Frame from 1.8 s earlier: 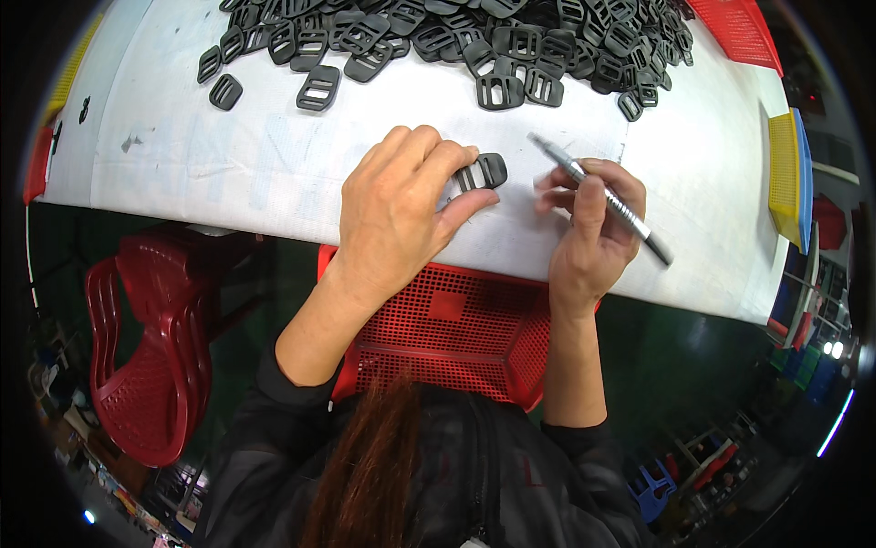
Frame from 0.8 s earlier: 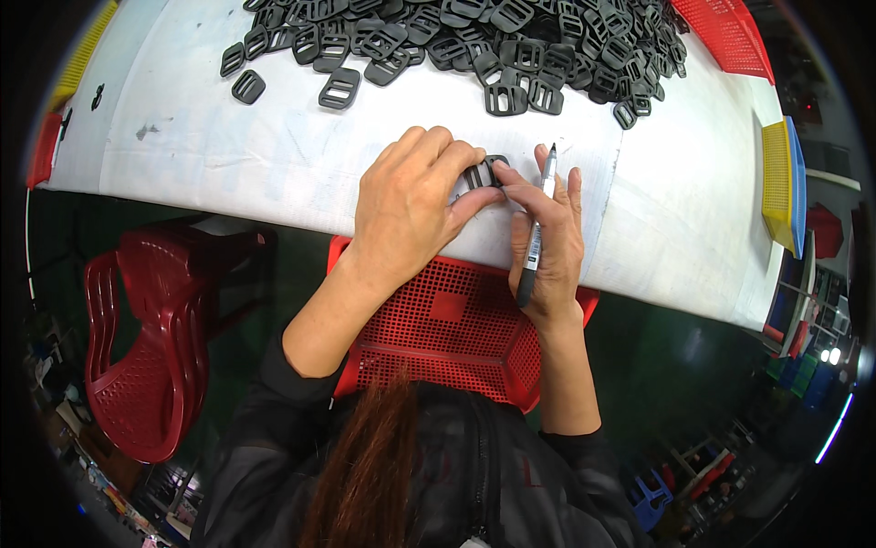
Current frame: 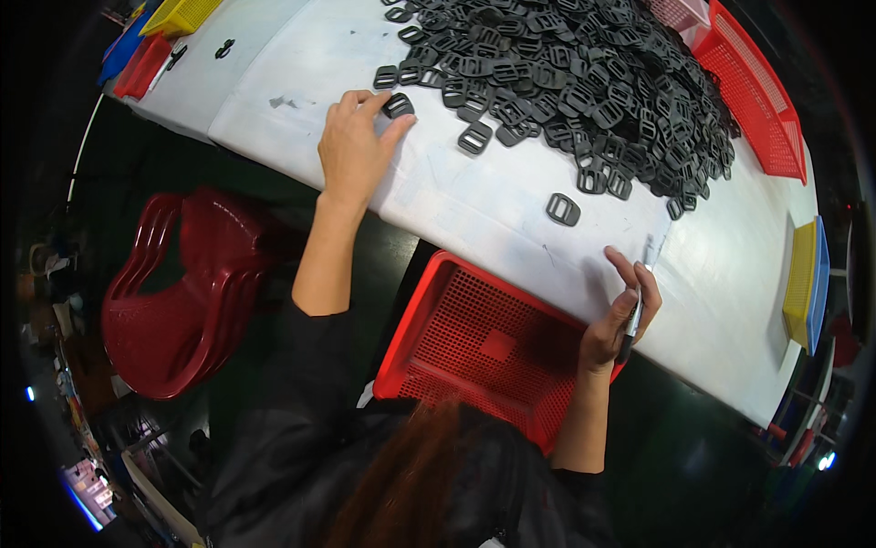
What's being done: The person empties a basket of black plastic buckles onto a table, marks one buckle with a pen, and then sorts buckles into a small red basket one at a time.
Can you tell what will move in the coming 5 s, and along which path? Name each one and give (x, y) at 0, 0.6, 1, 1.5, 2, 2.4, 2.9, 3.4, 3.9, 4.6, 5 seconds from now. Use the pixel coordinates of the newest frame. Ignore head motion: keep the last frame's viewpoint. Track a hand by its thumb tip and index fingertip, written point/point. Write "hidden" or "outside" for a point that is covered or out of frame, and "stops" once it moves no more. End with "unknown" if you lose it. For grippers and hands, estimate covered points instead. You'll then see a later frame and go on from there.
silver and black marker pen: (635, 310) (635, 267) (607, 258) (612, 264) (612, 265) (614, 268) (612, 287) (563, 302) (530, 257) (274, 64) (274, 64)
black pen cap: hidden hidden hidden hidden hidden hidden (510, 220) (553, 263) (492, 237) (356, 79) (317, 40)
black plastic buckle: (397, 107) (549, 238) (549, 240) (547, 240) (548, 238) (546, 240) (544, 249) (544, 249) (544, 249) (544, 249) (560, 250)
left hand: (400, 121)/(382, 97) (540, 256)/(564, 209) (545, 253)/(547, 224) (539, 253)/(547, 220) (542, 253)/(544, 222) (537, 252)/(544, 220) (516, 185)/(539, 175) (551, 216)/(581, 212) (471, 179)/(503, 154) (339, 50)/(343, 20) (562, 256)/(593, 185)
right hand: (630, 292)/(636, 263) (629, 248)/(628, 242) (592, 234)/(595, 240) (584, 232)/(589, 236) (582, 232)/(587, 236) (586, 234)/(588, 238) (602, 272)/(616, 257) (557, 314)/(585, 309) (519, 291)/(524, 272) unknown

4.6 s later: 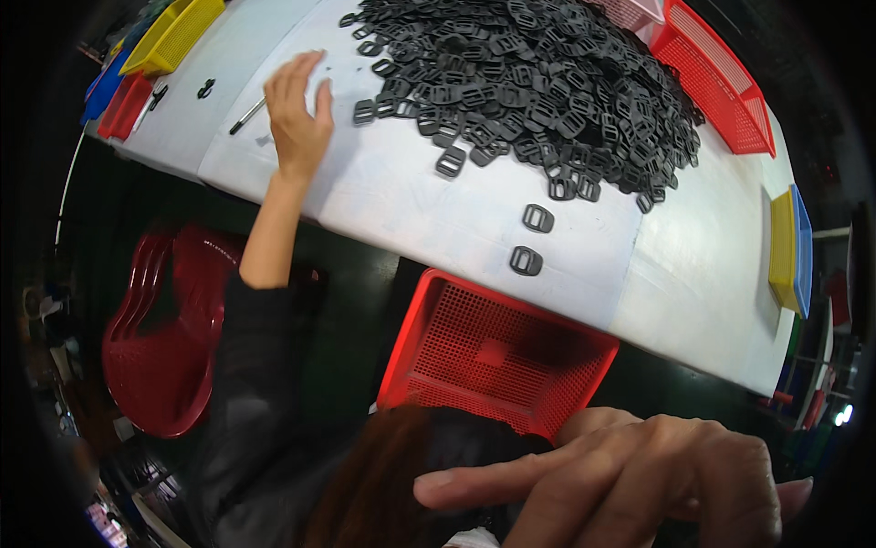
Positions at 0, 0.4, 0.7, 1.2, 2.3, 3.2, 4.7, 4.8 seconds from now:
black pen cap: (329, 106) (289, 77) stops
black plastic buckle: (538, 218) (538, 218) (546, 221) (549, 234) (558, 238) (558, 238) hidden hidden
black plastic buckle: (526, 260) (545, 259) (558, 254) (569, 262) (583, 259) (583, 259) hidden hidden
left hand: (333, 89)/(336, 60) (548, 263)/(570, 198) (556, 285)/(585, 217) (549, 252)/(578, 227) (564, 184)/(576, 169) (533, 180)/(547, 171) (464, 151)/(478, 122) (473, 155)/(489, 126)
right hand: (755, 524)/outside (773, 442)/(763, 336) (679, 328)/(689, 288) (581, 279)/(598, 244) (593, 198)/(594, 189) (609, 199)/(609, 189) (591, 212)/(575, 176) (588, 201)/(572, 163)

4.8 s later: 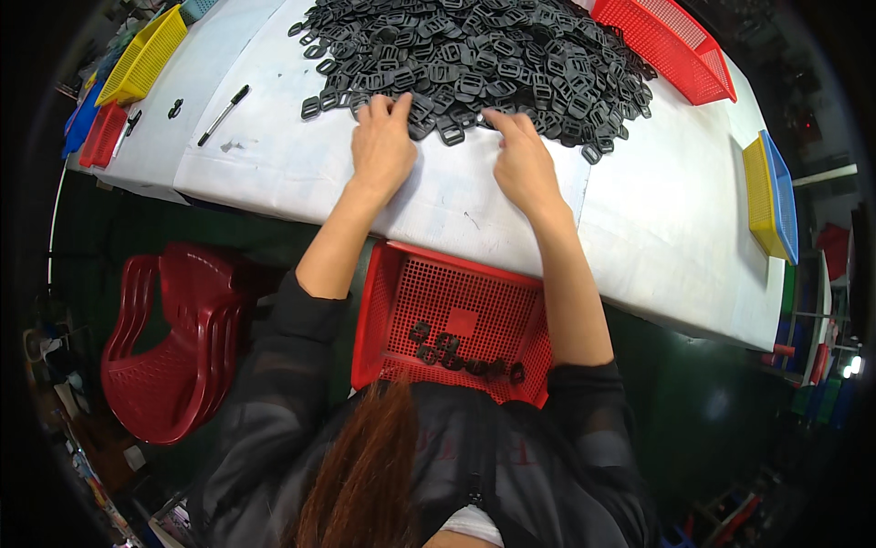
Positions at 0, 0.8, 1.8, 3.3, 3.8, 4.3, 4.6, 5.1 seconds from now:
black plastic buckle: hidden (495, 195) (475, 213) (475, 212) (475, 212) (475, 212) (475, 212) (489, 224)
black plastic buckle: hidden (519, 212) (539, 222) (539, 222) (539, 222) (539, 222) (539, 222) (532, 243)
black plastic buckle: hidden (519, 195) (549, 217) (513, 210) stops
black plastic buckle: hidden hidden hidden (537, 165) (559, 211) (559, 211) (559, 211) (544, 220)
black plastic buckle: hidden hidden hidden hidden (572, 224) (579, 224) (597, 222) hidden
black plastic buckle: hidden hidden hidden hidden (564, 150) (545, 154) stops
black plastic buckle: hidden hidden hidden hidden (583, 147) (606, 185) stops
left hand: (394, 129)/(406, 101) (490, 205)/(500, 188) (479, 211)/(487, 194) (508, 150)/(515, 135) (536, 142)/(560, 134) (462, 139)/(485, 128) (453, 195)/(483, 179) (482, 223)/(519, 204)
right hand: (509, 151)/(487, 118) (525, 212)/(527, 196) (547, 232)/(553, 212) (538, 178)/(542, 163) (585, 159)/(589, 151) (583, 231)/(587, 215) (596, 224)/(600, 206) (566, 243)/(553, 214)

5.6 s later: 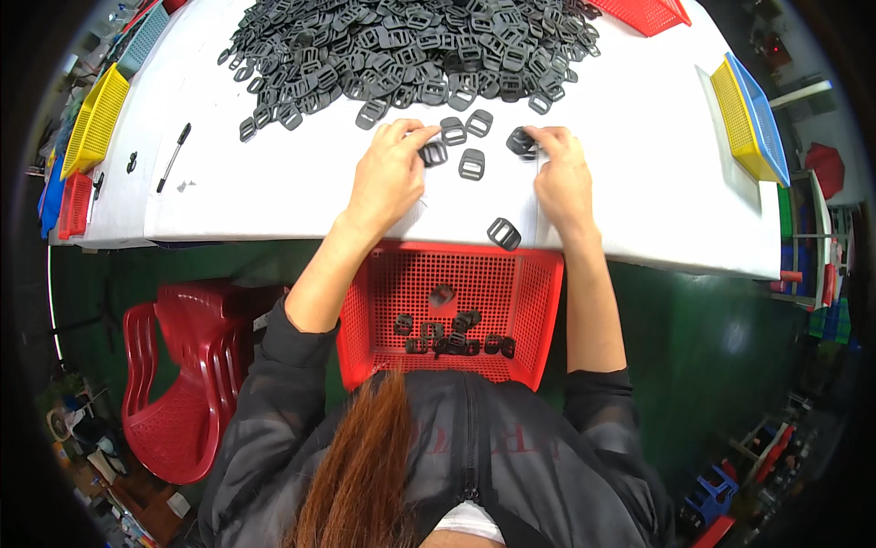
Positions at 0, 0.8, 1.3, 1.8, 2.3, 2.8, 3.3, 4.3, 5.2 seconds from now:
black plastic buckle: hidden hidden (469, 162) (466, 167) (466, 167) (485, 169) (486, 202) stops
black plastic buckle: hidden hidden (394, 185) (395, 189) (423, 181) (451, 173) (395, 205) stops
black plastic buckle: hidden hidden hidden (505, 140) (505, 140) (505, 140) (526, 144) (525, 144) (507, 164)
black plastic buckle: hidden hidden (465, 140) (483, 141) stops
black plastic buckle: hidden hidden (452, 150) (449, 147) (449, 147) (449, 147) (465, 136) hidden (439, 165)
black plastic buckle: hidden hidden (404, 119) (404, 119) (404, 119) (404, 119) (404, 119) (404, 119) (401, 150)
left hand: (407, 147)/(430, 121) (371, 101)/(368, 70) (406, 194)/(397, 139) (401, 204)/(394, 166) (420, 176)/(418, 143) (449, 177)/(447, 161) (457, 134)/(458, 122) (374, 143)/(384, 121) (365, 165)/(394, 141)
right hand: (552, 160)/(532, 127) (457, 105)/(424, 79) (500, 162)/(464, 137) outside (552, 371)/(534, 392) (495, 177)/(496, 162) (525, 146)/(528, 133) (412, 163)/(409, 156) (481, 176)/(480, 154)

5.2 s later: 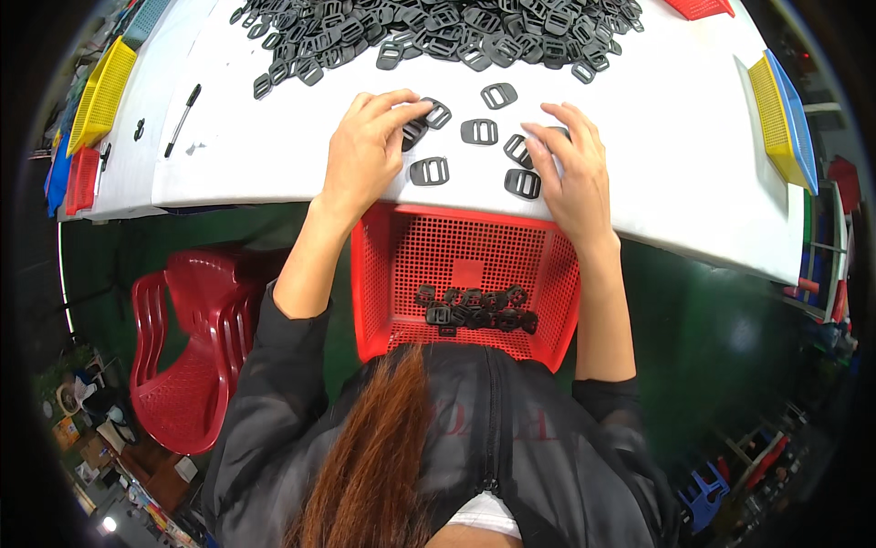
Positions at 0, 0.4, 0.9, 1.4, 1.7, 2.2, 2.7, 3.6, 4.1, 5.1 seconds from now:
black plastic buckle: (428, 171) (446, 203) hidden hidden hidden hidden hidden hidden hidden hidden
black plastic buckle: hidden hidden hidden (483, 129) (489, 141) (521, 118) (482, 150) (467, 155) (459, 159) (459, 159)
black plastic buckle: hidden hidden hidden (544, 109) (538, 118) (481, 189) stops
black plastic buckle: hidden hidden hidden hidden hidden (574, 128) (593, 153) (594, 163) (594, 163) hidden
black plastic buckle: hidden hidden hidden hidden hidden hidden (547, 118) (533, 132) (500, 136) (500, 136)
black plastic buckle: hidden hidden hidden hidden (587, 90) (587, 90) (587, 90) (587, 90) (601, 97) (587, 108)
left hand: (397, 127)/(430, 103) (451, 172)/(458, 149) (498, 79)/(503, 55) (485, 141)/(497, 108) (491, 126)/(505, 96) (522, 123)/(523, 109) (463, 157)/(492, 132) (512, 130)/(549, 108) (463, 98)/(487, 69) (452, 99)/(455, 83)
right hand: (525, 147)/(524, 124) (487, 196)/(480, 160) (621, 91)/(610, 49) (583, 119)/(558, 87) (554, 137)/(554, 108) (569, 156)/(570, 136) (600, 159)/(588, 138) (608, 153)/(591, 115) (585, 120)/(571, 90) (496, 131)/(504, 108)

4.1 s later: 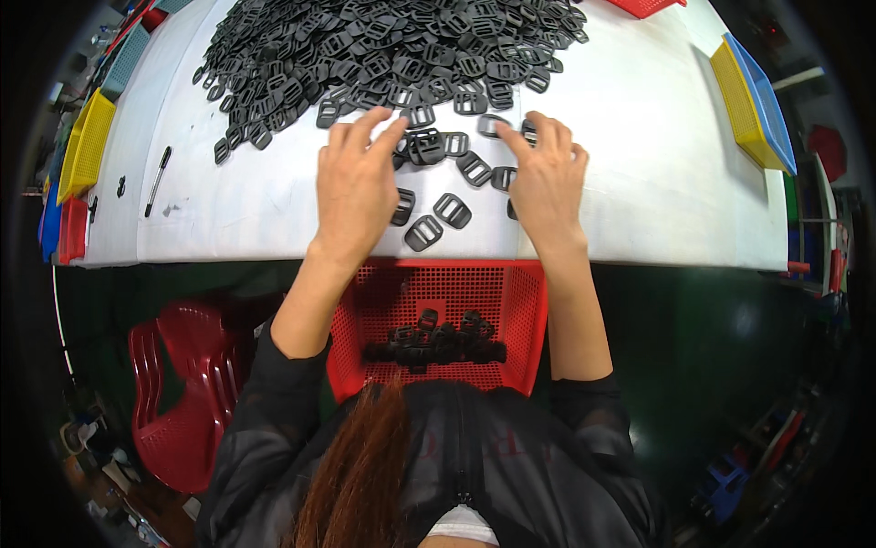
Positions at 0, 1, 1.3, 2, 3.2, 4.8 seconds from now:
black plastic buckle: (513, 208) hidden hidden hidden (503, 225) hidden
black plastic buckle: hidden hidden (346, 175) hidden (335, 160) (335, 160)
black plastic buckle: hidden (390, 147) (365, 161) (364, 177) (366, 173) (421, 180)
left hand: (385, 158)/(405, 126) (376, 160)/(376, 144) (331, 177)/(330, 164) (363, 178)/(359, 162) (431, 206)/(447, 184) (397, 187)/(429, 175)
right hand: (518, 157)/(500, 128) (415, 190)/(420, 166) (422, 194)/(415, 173) (417, 188)/(414, 169) (531, 229)/(507, 196) (548, 186)/(519, 142)

